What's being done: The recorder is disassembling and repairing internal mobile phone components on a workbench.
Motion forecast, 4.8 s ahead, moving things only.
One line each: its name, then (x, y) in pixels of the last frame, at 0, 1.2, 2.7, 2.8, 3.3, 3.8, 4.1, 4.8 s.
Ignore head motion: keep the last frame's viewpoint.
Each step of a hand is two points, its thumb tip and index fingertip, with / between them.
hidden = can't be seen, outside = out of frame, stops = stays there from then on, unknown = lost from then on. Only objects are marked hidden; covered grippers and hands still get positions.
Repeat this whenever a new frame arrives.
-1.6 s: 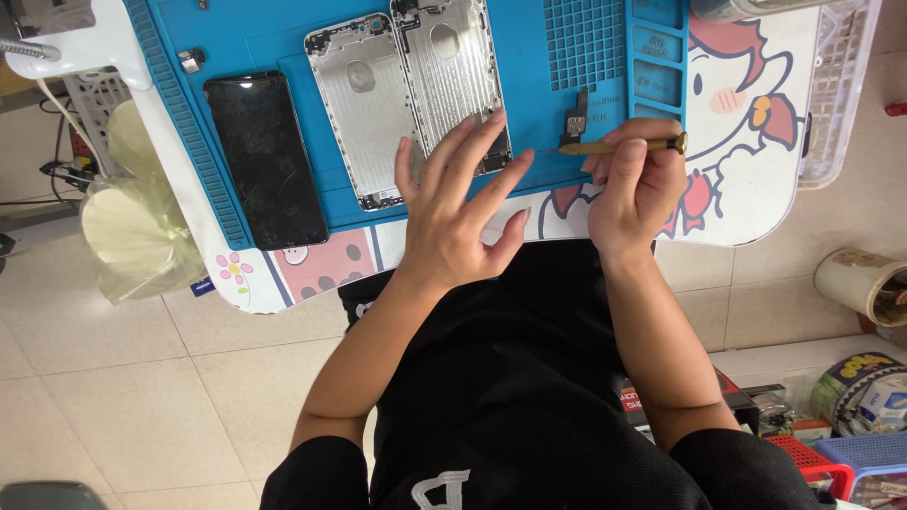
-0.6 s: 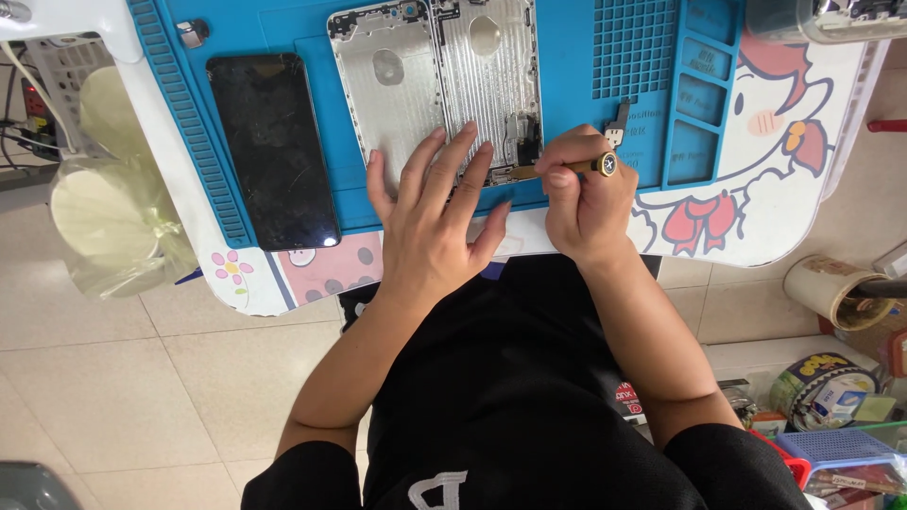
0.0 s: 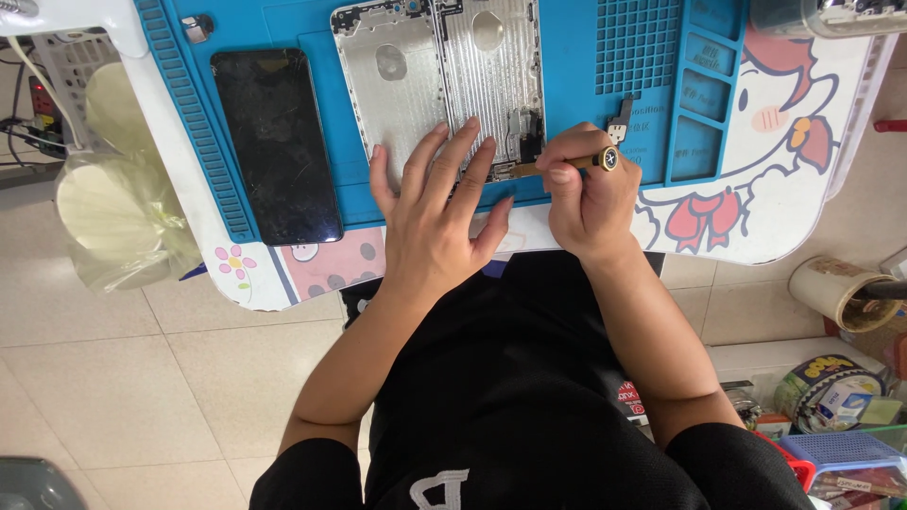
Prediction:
gold precision screwdriver: (556, 166) hidden hidden hidden hidden (537, 164) (548, 173) (624, 140)
right hand: (553, 155)/(555, 161) (484, 176)/(510, 161) (517, 181)/(487, 147) (518, 187)/(475, 150) (517, 177)/(487, 137) (553, 165)/(534, 128) (535, 185)/(541, 168) (590, 148)/(583, 144)

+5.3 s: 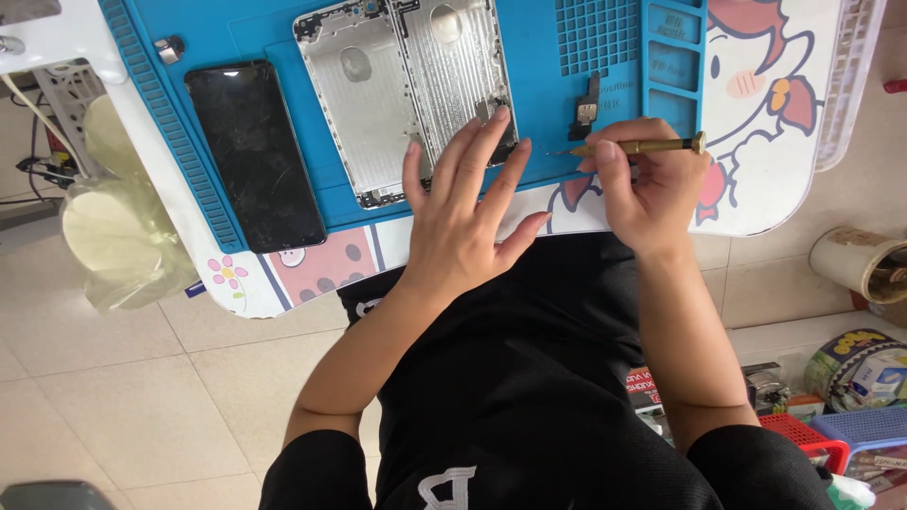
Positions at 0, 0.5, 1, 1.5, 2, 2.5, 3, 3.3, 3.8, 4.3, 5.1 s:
gold precision screwdriver: (632, 146) (622, 147) (629, 141) (639, 140) (635, 148) (616, 154) (613, 157) (608, 157) (607, 157) (607, 159) (635, 142)
small metal bracket: (479, 162) (479, 162) (479, 162) (479, 162) (479, 162) (473, 164) (479, 158) (476, 159) (478, 159) (476, 162) (527, 152)
left hand: (548, 219)/(526, 147) (558, 220)/(540, 148) (553, 212)/(549, 151) (548, 213)/(534, 147) (473, 182)/(457, 150) (476, 173)/(460, 168) (480, 171)/(458, 168) (480, 173)/(458, 170) (483, 172)/(460, 169) (484, 174)/(460, 167) (536, 149)/(543, 143)
right hand: (606, 140)/(601, 139) (588, 137)/(594, 132) (601, 132)/(599, 130) (620, 133)/(614, 126) (617, 142)/(608, 131) (593, 148)/(584, 138) (589, 149)/(581, 138) (582, 150)/(576, 142) (582, 149)/(576, 140) (579, 149)/(573, 142) (624, 143)/(606, 141)

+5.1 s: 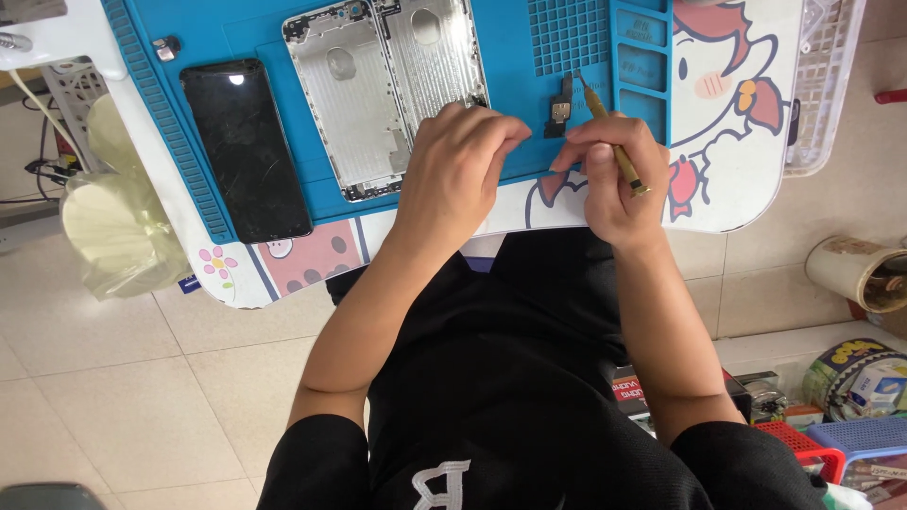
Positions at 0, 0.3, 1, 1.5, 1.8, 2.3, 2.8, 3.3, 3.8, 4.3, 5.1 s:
gold precision screwdriver: (609, 133) (600, 131) (585, 147) (588, 148) (588, 142) (582, 132) (582, 130) (576, 136) (583, 130) (583, 128) (569, 160)
small metal bracket: (505, 144) (525, 139) (521, 158) (524, 158) (525, 156) (523, 142) (523, 142) (521, 146) (519, 148) (519, 147) (507, 146)
left hand: (515, 142)/(521, 136) (514, 138)/(525, 127) (510, 157)/(523, 140) (511, 153)/(521, 140) (514, 157)/(520, 140) (502, 154)/(498, 137) (498, 155)/(497, 142) (490, 164)/(507, 137) (489, 178)/(510, 153) (489, 174)/(507, 147) (463, 195)/(445, 131)
right hand: (598, 134)/(582, 134) (544, 145)/(568, 141) (530, 169)/(556, 161) (533, 163)/(562, 165) (530, 162)/(565, 163) (539, 147)/(560, 149) (538, 148)/(557, 148) (533, 151)/(554, 151) (539, 148)/(559, 146) (539, 151)/(552, 141) (569, 157)/(563, 155)

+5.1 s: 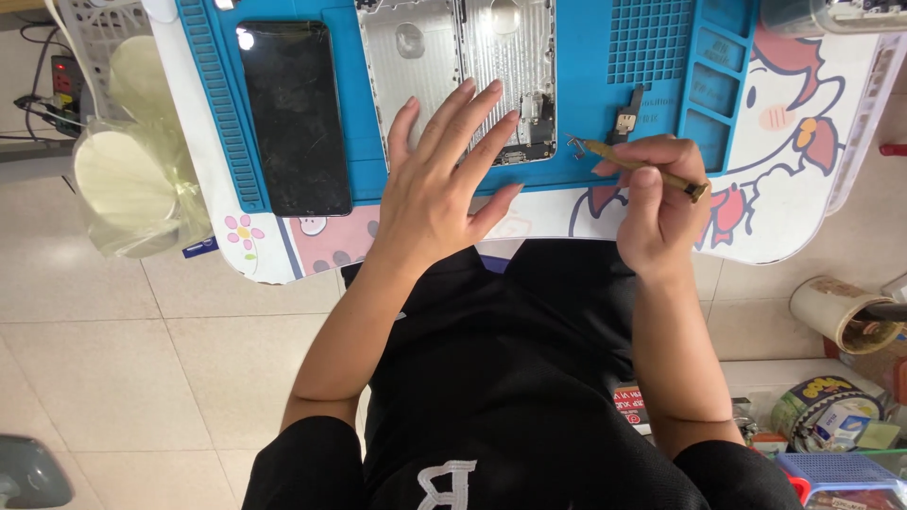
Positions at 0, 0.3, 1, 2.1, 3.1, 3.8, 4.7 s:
gold precision screwdriver: (639, 167) (594, 165) (586, 163) (577, 172) hidden (551, 149) (552, 152)
right hand: (645, 163)/(629, 160) (598, 170)/(579, 155) (574, 164)/(567, 155) (536, 167)/(546, 158) (506, 165)/(549, 164) (544, 172)/(532, 112) (547, 164)/(545, 123)

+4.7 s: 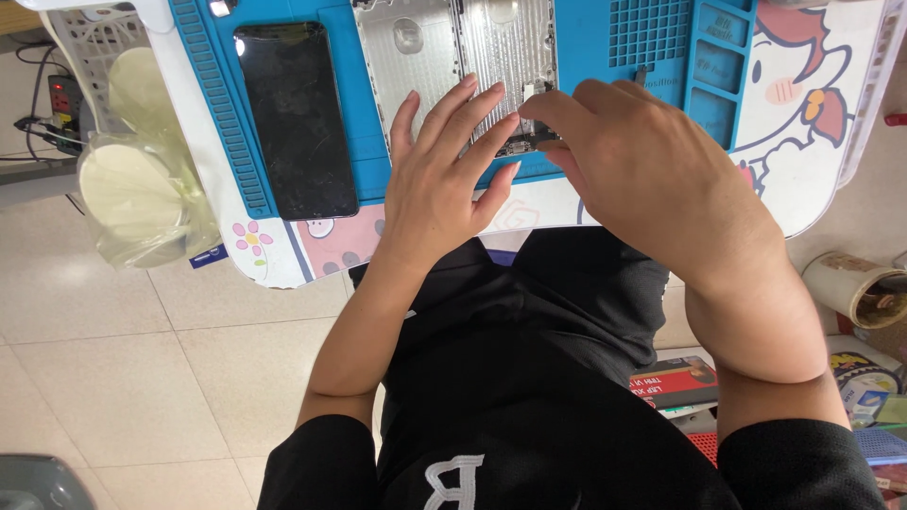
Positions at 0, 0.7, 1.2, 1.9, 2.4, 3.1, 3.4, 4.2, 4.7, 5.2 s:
gold precision screwdriver: (550, 144) (567, 148) (633, 151) (629, 180) (636, 179) (650, 165) (647, 173) (556, 152) (554, 152) (536, 151)
left hand: (514, 170)/(514, 125) (514, 171)/(515, 123) (511, 170)/(513, 127) (558, 203)/(554, 152) (575, 209)/(572, 155) (559, 212)/(559, 147) (525, 195)/(514, 122) (518, 188)/(496, 119) stops
right hand: (546, 157)/(542, 116) (552, 160)/(559, 134) (618, 146)/(630, 128) (623, 168)/(638, 171) (629, 167)/(642, 171) (663, 153)/(663, 158) (637, 165)/(645, 162) (545, 137)/(553, 143) (528, 144)/(543, 149) (524, 157)/(520, 154)

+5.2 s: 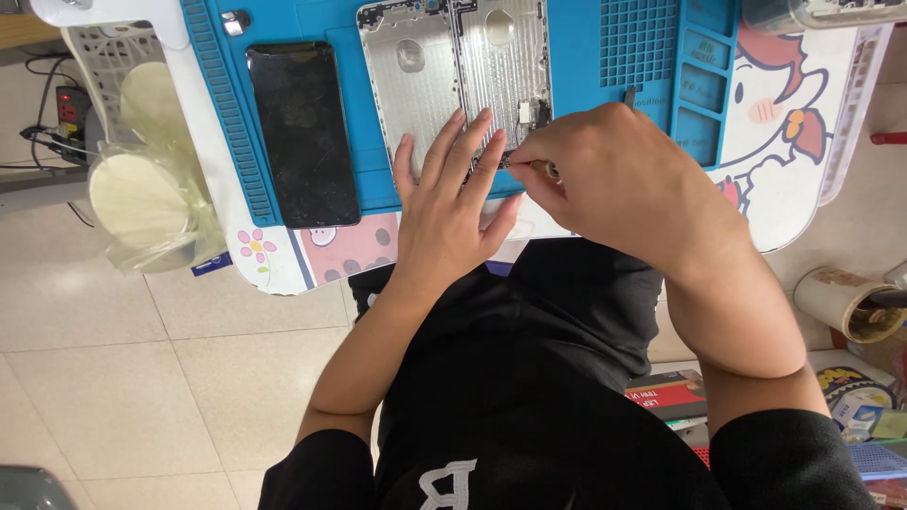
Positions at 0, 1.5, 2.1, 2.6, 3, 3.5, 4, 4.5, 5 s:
gold precision screwdriver: (536, 167) hidden hidden hidden (572, 159) (631, 179) stops
left hand: (520, 200)/(500, 134) (518, 199)/(495, 152) (518, 198)/(499, 137) (518, 201)/(498, 140) (519, 201)/(504, 136) (532, 201)/(532, 150) (551, 199)/(560, 162) (560, 184)/(565, 158) (556, 199)/(561, 174)
right hand: (524, 173)/(520, 170) (512, 148)/(527, 123) (512, 157)/(511, 124) (522, 157)/(537, 142) (555, 174)/(549, 158) (625, 172)/(626, 166) stops

